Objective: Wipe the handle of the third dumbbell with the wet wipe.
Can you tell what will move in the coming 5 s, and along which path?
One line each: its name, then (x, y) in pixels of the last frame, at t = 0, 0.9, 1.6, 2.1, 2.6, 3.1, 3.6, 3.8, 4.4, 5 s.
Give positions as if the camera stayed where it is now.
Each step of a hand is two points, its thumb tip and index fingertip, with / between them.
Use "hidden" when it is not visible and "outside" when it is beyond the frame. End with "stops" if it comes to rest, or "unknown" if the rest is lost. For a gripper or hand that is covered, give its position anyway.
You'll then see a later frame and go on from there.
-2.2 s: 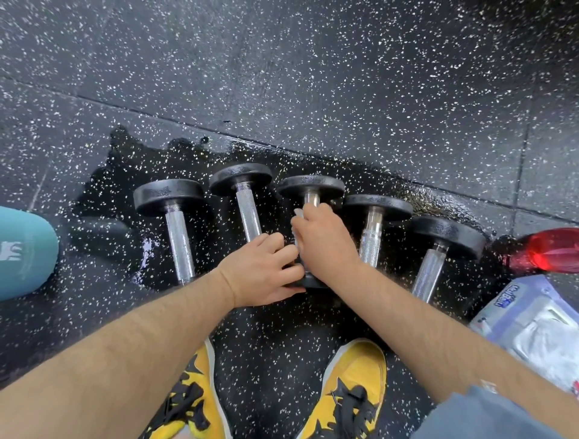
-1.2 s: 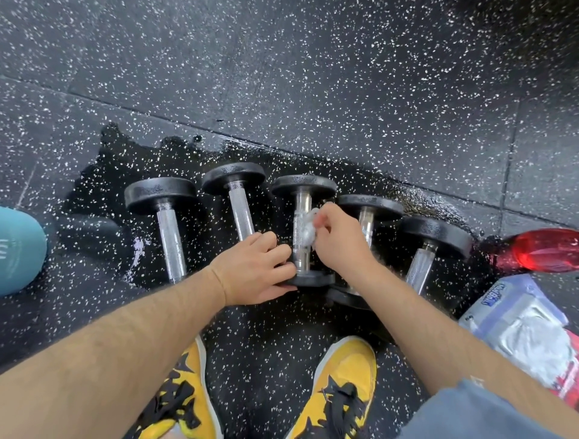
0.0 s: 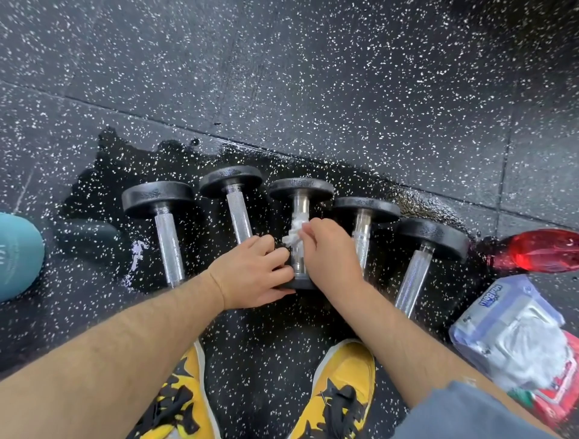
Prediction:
small white wet wipe: (295, 234) (287, 238) (290, 233) (289, 238) (299, 246) (302, 243) (307, 229) (310, 239) (291, 251) (288, 257)
right hand: (305, 228)/(306, 241) (289, 242)/(293, 257) (298, 231)/(293, 231) (292, 235)/(284, 240) (304, 236)/(301, 241) (314, 232)/(311, 235) (319, 230)/(314, 229) (321, 236)/(314, 235) (291, 259)/(296, 258) (303, 267)/(279, 273)

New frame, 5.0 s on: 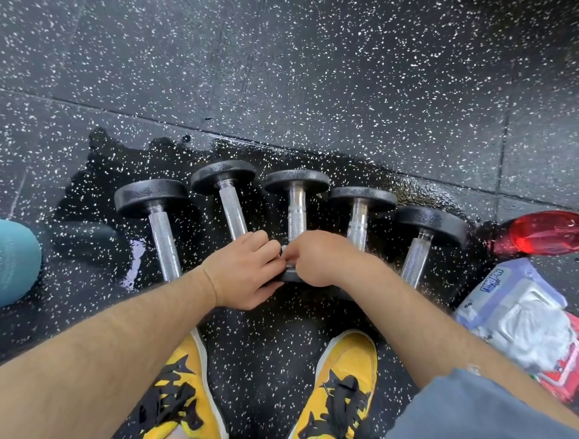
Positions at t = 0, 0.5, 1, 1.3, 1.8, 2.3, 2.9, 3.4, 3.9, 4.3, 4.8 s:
small white wet wipe: (285, 251) (311, 254) (302, 256) (305, 256) (308, 252) (312, 248) (300, 254) (295, 248) (307, 240) (299, 245) (308, 241)
right hand: (300, 260)/(277, 267) (325, 254)/(310, 255) (295, 259)/(311, 237) (310, 264)/(305, 229) (283, 258)/(309, 232) (304, 255)/(319, 251) (310, 236)/(312, 230) (300, 251)/(313, 238) (308, 239)/(311, 234) (316, 246)/(304, 234) (319, 253)/(310, 234)

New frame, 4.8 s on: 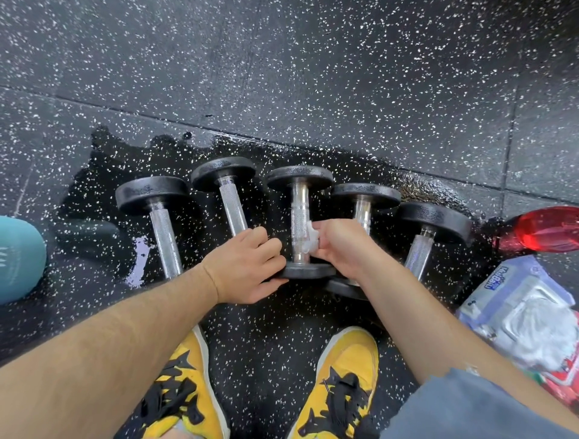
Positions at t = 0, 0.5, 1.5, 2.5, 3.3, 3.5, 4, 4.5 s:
small white wet wipe: (308, 238) (298, 233) (311, 234) (300, 237) (302, 232) (304, 233) (290, 228) (287, 226)
right hand: (319, 250)/(311, 231) (286, 234)/(310, 217) (312, 234)/(310, 233) (312, 217)/(301, 220) (301, 226)/(303, 224) (318, 224)/(309, 234) (286, 216)/(288, 216) (285, 211)/(286, 212)

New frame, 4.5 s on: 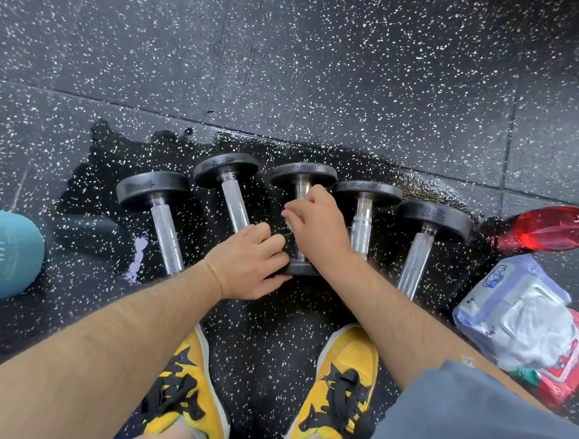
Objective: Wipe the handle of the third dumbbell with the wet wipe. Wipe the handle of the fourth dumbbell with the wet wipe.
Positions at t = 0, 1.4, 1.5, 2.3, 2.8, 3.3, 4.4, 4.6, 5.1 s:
small white wet wipe: (289, 223) (291, 221) (290, 216) (310, 205) (304, 197) (289, 195) (290, 221) (293, 220) (241, 203)
left hand: (288, 271)/(273, 257) (287, 271)/(271, 258) (287, 270)/(272, 258) (287, 272)/(272, 259) (286, 272)/(272, 258) (286, 271)/(271, 257) (290, 276)/(277, 261) (297, 280)/(280, 264) (237, 273)/(227, 255)
right hand: (287, 208)/(288, 209) (296, 215)/(302, 224) (293, 208)/(300, 216) (317, 216)/(311, 221) (308, 200)/(306, 197) (297, 194)/(295, 207) (298, 212)/(300, 218) (301, 211)/(304, 213) (236, 196)/(243, 206)

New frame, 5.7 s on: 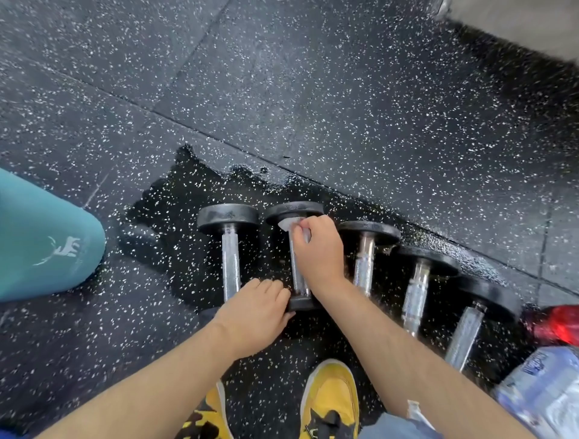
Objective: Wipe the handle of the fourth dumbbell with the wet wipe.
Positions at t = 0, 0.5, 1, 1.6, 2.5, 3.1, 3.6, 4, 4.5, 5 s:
small white wet wipe: (291, 224) (293, 225) (287, 227) (291, 241) (291, 243) (292, 241) (296, 237) (292, 252) (299, 246) (297, 259)
right hand: (299, 224)/(297, 235) (305, 223)/(302, 233) (297, 226)/(294, 236) (288, 238)/(286, 239) (304, 233)/(301, 235) (309, 230)/(299, 237) (311, 230)/(303, 230) (306, 242)/(302, 240) (308, 232)/(300, 231) (300, 247)/(301, 252)

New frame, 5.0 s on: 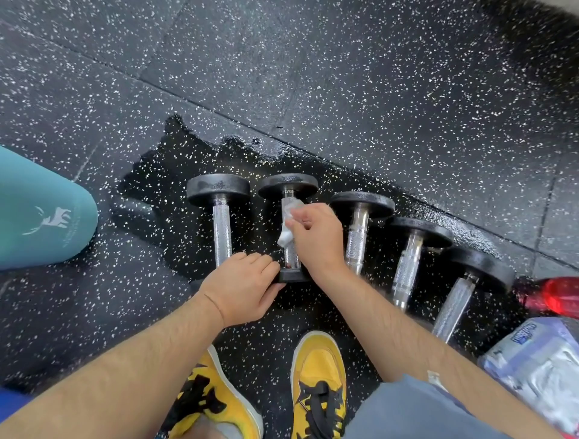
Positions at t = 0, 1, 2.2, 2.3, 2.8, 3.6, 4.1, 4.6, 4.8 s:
small white wet wipe: (288, 229) (282, 211) (296, 221) (296, 226) (298, 217) (295, 234) (288, 231) (285, 237) (284, 231)
right hand: (291, 218)/(291, 223) (289, 230)/(288, 236) (303, 213)/(301, 217) (304, 218)/(302, 222) (308, 211)/(304, 210) (301, 223)/(297, 229) (291, 217)/(286, 218) (289, 230)/(281, 231) (290, 221)/(284, 221)

